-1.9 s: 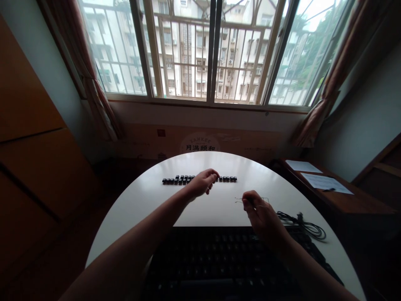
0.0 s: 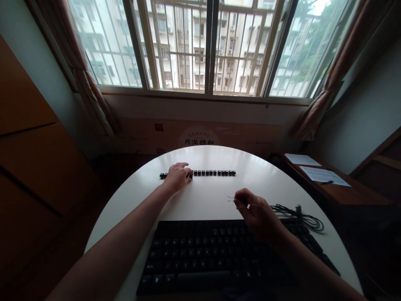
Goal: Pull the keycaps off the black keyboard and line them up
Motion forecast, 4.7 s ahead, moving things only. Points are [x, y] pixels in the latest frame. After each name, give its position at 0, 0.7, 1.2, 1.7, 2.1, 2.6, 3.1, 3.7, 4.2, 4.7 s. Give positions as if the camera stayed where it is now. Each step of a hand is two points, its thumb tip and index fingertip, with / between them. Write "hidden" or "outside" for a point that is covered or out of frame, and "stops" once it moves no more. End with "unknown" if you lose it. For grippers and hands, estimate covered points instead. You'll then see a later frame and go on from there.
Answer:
wire keycap puller: [244, 201] [244, 201] [244, 202] [239, 207] [231, 212] [228, 227] [232, 222] [257, 196] [243, 213] [241, 210]
black keycap: hidden hidden hidden hidden hidden hidden hidden [233, 192] [218, 205] [216, 208]
left hand: [190, 179]/[192, 175] [190, 176]/[192, 174] [190, 171]/[192, 166] [219, 167]/[223, 173] [227, 194]/[229, 200] [226, 196]/[227, 203] [226, 196]/[226, 202] [234, 188]/[234, 192] [224, 207]/[222, 204] [218, 212]/[217, 201]
right hand: [236, 202]/[235, 204] [235, 202]/[235, 204] [235, 202]/[235, 204] [231, 212]/[230, 214] [224, 213]/[224, 219] [218, 231]/[220, 232] [222, 223]/[223, 226] [248, 193]/[248, 197] [236, 212]/[233, 217] [234, 208]/[224, 205]

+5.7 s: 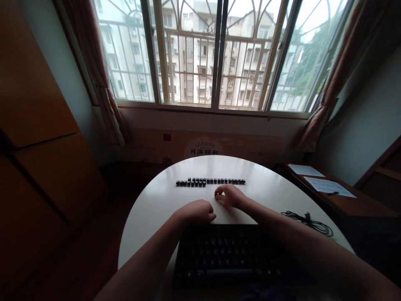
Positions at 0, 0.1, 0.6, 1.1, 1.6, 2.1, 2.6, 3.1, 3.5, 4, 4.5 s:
wire keycap puller: [231, 198] [228, 194] [232, 192] [238, 190] [245, 187] [253, 210] [251, 211] [251, 220] [252, 225] [259, 215] [258, 223]
black keycap: [217, 196] [214, 192] [209, 183] stops
left hand: [215, 215]/[208, 223] [214, 219]/[207, 226] [214, 220]/[207, 226] [215, 221]/[207, 226] [216, 221]/[209, 227] [223, 219]/[214, 225] [226, 217]/[215, 222] [225, 217]/[215, 222] [225, 216]/[215, 222] [229, 214]/[222, 217] [239, 220]/[242, 216]
right hand: [218, 197]/[215, 196] [215, 193]/[213, 192] [210, 186]/[208, 183] [209, 185]/[208, 183] [244, 174]/[233, 185] [248, 210]/[244, 211] [244, 213]/[246, 219] [242, 224]/[246, 229] [243, 227]/[246, 232] [248, 213]/[250, 220] [249, 221]/[248, 223]

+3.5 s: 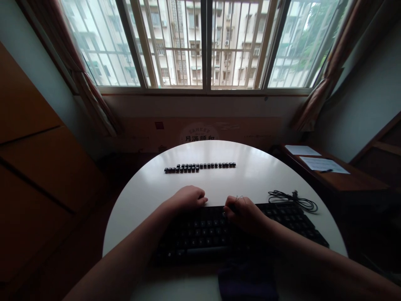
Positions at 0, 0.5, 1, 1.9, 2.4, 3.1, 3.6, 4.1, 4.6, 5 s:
wire keycap puller: [234, 207] [240, 198] [237, 206] [244, 201] [246, 199] [242, 204] [241, 204] [241, 203] [248, 198] [247, 197]
black keycap: hidden [224, 204] [219, 199] [219, 188] [202, 159] [200, 167] stops
left hand: [209, 201]/[200, 206] [212, 199]/[206, 201] [220, 204]/[224, 200] [220, 194]/[221, 185] [202, 160]/[201, 158] [200, 169]/[200, 167] [199, 169]/[200, 166] [199, 169]/[200, 166] [199, 158]/[199, 156] [229, 183]/[220, 190]
right hand: [224, 210]/[228, 214] [229, 197]/[231, 204] [228, 205]/[228, 207] [235, 200]/[235, 203] [237, 197]/[237, 201] [232, 202]/[233, 206] [232, 202]/[233, 207] [232, 202]/[233, 207] [239, 195]/[239, 201] [236, 195]/[240, 205]

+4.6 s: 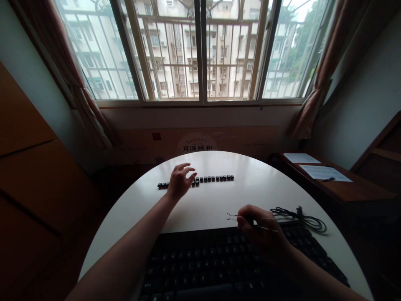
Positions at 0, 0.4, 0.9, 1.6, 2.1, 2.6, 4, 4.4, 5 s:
wire keycap puller: [249, 222] [248, 221] [243, 224] [254, 216] [256, 204] [256, 204] [256, 203] [254, 206] [252, 209]
black keycap: hidden hidden hidden [234, 225] [238, 204] [233, 202] [201, 173] [201, 176] [201, 184]
left hand: [195, 173]/[195, 171] [227, 203]/[218, 210] [232, 219]/[226, 222] [234, 211]/[227, 217] [240, 208]/[245, 204] [240, 209]/[242, 200] [203, 177]/[205, 174] [201, 181]/[202, 179] [201, 185]/[203, 182]
right hand: [238, 219]/[239, 226] [235, 218]/[240, 230] [232, 225]/[234, 234] [243, 211]/[247, 224] [246, 199]/[246, 205] [246, 200]/[245, 205] [244, 200]/[245, 208] [242, 203]/[244, 212] [240, 207]/[242, 216]

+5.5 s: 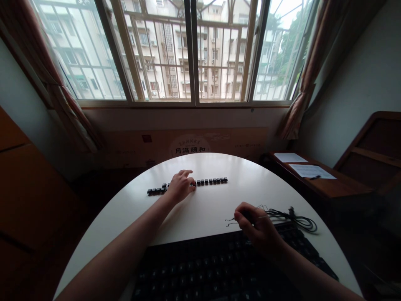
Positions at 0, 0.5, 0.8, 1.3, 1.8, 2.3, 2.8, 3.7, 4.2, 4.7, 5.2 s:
wire keycap puller: [247, 216] [247, 216] [247, 216] [247, 216] [247, 224] [243, 226] [242, 229] [253, 219] [257, 214] [256, 215] [253, 219]
black keycap: hidden hidden hidden hidden hidden hidden hidden [234, 230] [234, 212] [224, 196] [192, 168]
left hand: [193, 187]/[194, 186] [194, 188]/[194, 186] [194, 188]/[194, 186] [191, 165]/[186, 169] [227, 229]/[224, 233] [227, 228]/[223, 232] [225, 231]/[222, 233] [231, 220]/[224, 227] [236, 212]/[241, 210] [224, 197]/[228, 198] [199, 171]/[196, 166]
right hand: [234, 214]/[238, 224] [235, 214]/[238, 224] [234, 215]/[237, 225] [235, 215]/[239, 227] [234, 222]/[241, 235] [232, 225]/[239, 237] [231, 230]/[237, 241] [243, 210]/[248, 225] [244, 210]/[245, 221] [244, 208]/[247, 220] [239, 212]/[245, 226]

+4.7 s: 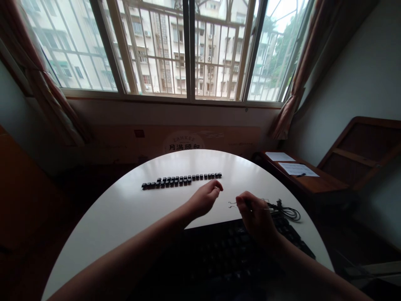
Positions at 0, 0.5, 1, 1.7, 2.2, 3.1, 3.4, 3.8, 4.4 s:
wire keycap puller: [248, 204] [246, 207] [244, 210] [243, 209] [243, 211] [241, 212] [241, 212] [241, 212] [254, 209]
black keycap: [219, 188] [189, 162] [191, 173] [195, 176] [194, 180] stops
left hand: [219, 190]/[222, 191] [196, 165]/[192, 160] [193, 175]/[193, 174] [194, 178]/[197, 177] [195, 182]/[197, 181] [193, 180]/[193, 179] [193, 180]/[193, 179] [193, 172]/[190, 169] [229, 187]/[218, 197]
right hand: [238, 198]/[240, 209] [233, 202]/[238, 215] [231, 204]/[236, 216] [230, 205]/[237, 217] [230, 207]/[238, 219] [228, 209]/[235, 221] [228, 209]/[235, 221] [229, 209]/[236, 221] [239, 206]/[251, 220]

